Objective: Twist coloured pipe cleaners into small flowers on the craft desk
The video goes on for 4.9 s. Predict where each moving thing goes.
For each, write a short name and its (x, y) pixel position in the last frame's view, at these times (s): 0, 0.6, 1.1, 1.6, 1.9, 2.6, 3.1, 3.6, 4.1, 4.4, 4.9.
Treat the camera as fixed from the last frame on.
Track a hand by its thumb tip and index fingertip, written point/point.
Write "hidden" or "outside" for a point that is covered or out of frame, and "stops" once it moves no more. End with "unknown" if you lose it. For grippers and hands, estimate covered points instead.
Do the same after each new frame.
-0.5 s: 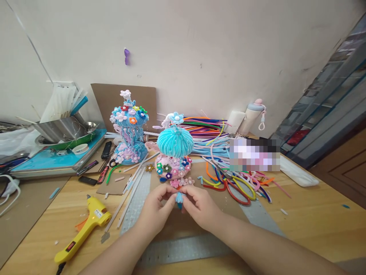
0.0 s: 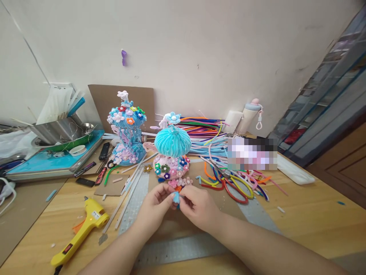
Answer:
light blue pipe cleaner flower: (176, 198) (139, 215) (137, 233) (138, 231) (138, 228) (139, 224) (139, 221) (139, 222) (180, 187) (179, 188) (181, 190)
left hand: (177, 195)/(177, 196) (142, 215)/(147, 215) (138, 234)/(143, 238) (136, 235)/(145, 228) (135, 234)/(143, 227) (137, 230)/(138, 224) (137, 230)/(138, 223) (137, 229)/(138, 222) (181, 185)/(175, 187) (182, 187)/(175, 190) (182, 188)/(178, 190)
right hand: (182, 200)/(183, 205) (184, 197)/(179, 197) (181, 201)/(179, 207) (180, 202)/(180, 208) (179, 202)/(180, 209) (179, 202)/(180, 209) (180, 201)/(180, 207) (178, 203)/(178, 208) (182, 190)/(179, 185) (182, 188)/(178, 186) (181, 188)/(179, 190)

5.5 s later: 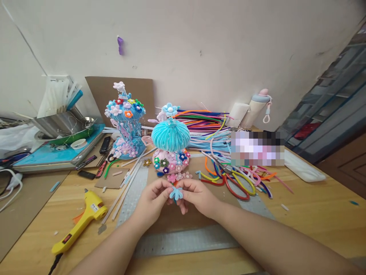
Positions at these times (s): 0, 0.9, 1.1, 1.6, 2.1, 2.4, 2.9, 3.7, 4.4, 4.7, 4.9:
light blue pipe cleaner flower: (176, 194) (176, 197) (178, 201) (179, 208) (180, 211) (176, 194) (175, 190) (175, 195) (176, 189) (176, 193) (178, 199)
left hand: (175, 188)/(174, 192) (174, 191)/(174, 195) (178, 193)/(175, 197) (180, 201)/(177, 204) (181, 205)/(178, 208) (175, 190)/(173, 193) (176, 187)/(174, 188) (177, 192)/(175, 199) (175, 193)/(178, 195) (172, 196)/(173, 204) (170, 201)/(172, 211)
right hand: (178, 192)/(177, 195) (177, 193)/(176, 196) (177, 195)/(178, 196) (180, 204)/(181, 201) (180, 207)/(181, 204) (182, 190)/(181, 187) (179, 191)/(178, 196) (180, 196)/(178, 202) (182, 191)/(183, 199) (181, 196)/(184, 203) (183, 203)/(187, 209)

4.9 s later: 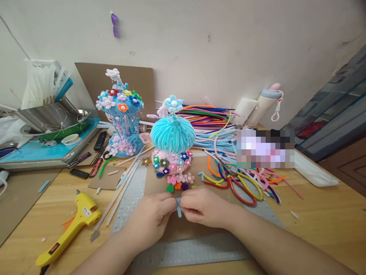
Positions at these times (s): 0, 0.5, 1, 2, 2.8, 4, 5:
light blue pipe cleaner flower: (178, 205) (176, 201) (174, 197) (173, 196) (175, 199) stops
left hand: (170, 208)/(172, 218) (173, 199)/(176, 203) (179, 199)/(176, 198) (180, 199)/(179, 200) (181, 196)/(178, 200) stops
right hand: (185, 210)/(189, 217) (181, 201)/(181, 205) (182, 200)/(180, 204) (177, 194)/(181, 201) (181, 202)/(184, 210) (181, 202)/(179, 207) (181, 200)/(178, 202)

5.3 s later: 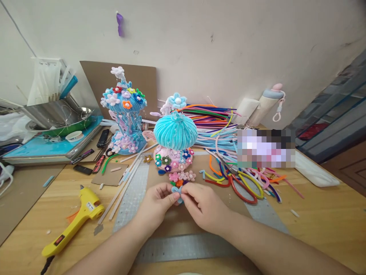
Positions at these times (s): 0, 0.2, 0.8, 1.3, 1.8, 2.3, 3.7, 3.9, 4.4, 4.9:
right hand: (184, 196)/(185, 203) (183, 198)/(187, 201) (183, 196)/(181, 198) (183, 195)/(186, 199) (179, 190)/(182, 196) (177, 195)/(181, 200) (181, 198)/(183, 205) (182, 195)/(184, 199) stops

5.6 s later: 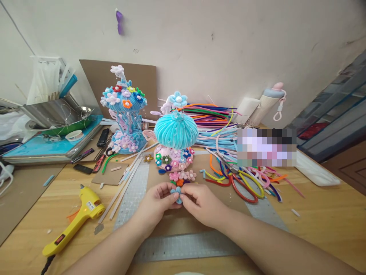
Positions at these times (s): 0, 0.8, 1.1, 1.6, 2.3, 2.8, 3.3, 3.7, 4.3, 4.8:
right hand: (182, 196)/(187, 205) (184, 198)/(182, 202) (184, 198)/(188, 206) (181, 192)/(183, 198) (183, 197)/(185, 204) (185, 203)/(183, 204) (184, 198)/(183, 198) (183, 194)/(184, 202) (182, 194)/(184, 199) (181, 196)/(181, 196)

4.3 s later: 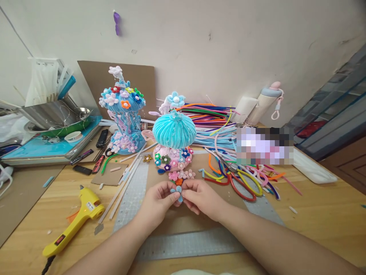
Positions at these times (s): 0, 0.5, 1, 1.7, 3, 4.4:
left hand: (184, 193)/(180, 194) (180, 190)/(176, 189) (175, 191)/(176, 192) (180, 190)/(174, 193) stops
right hand: (182, 193)/(183, 199) (181, 195)/(180, 195) (182, 183)/(182, 190) (177, 193)/(179, 194) (180, 190)/(181, 193) (179, 193)/(180, 200)

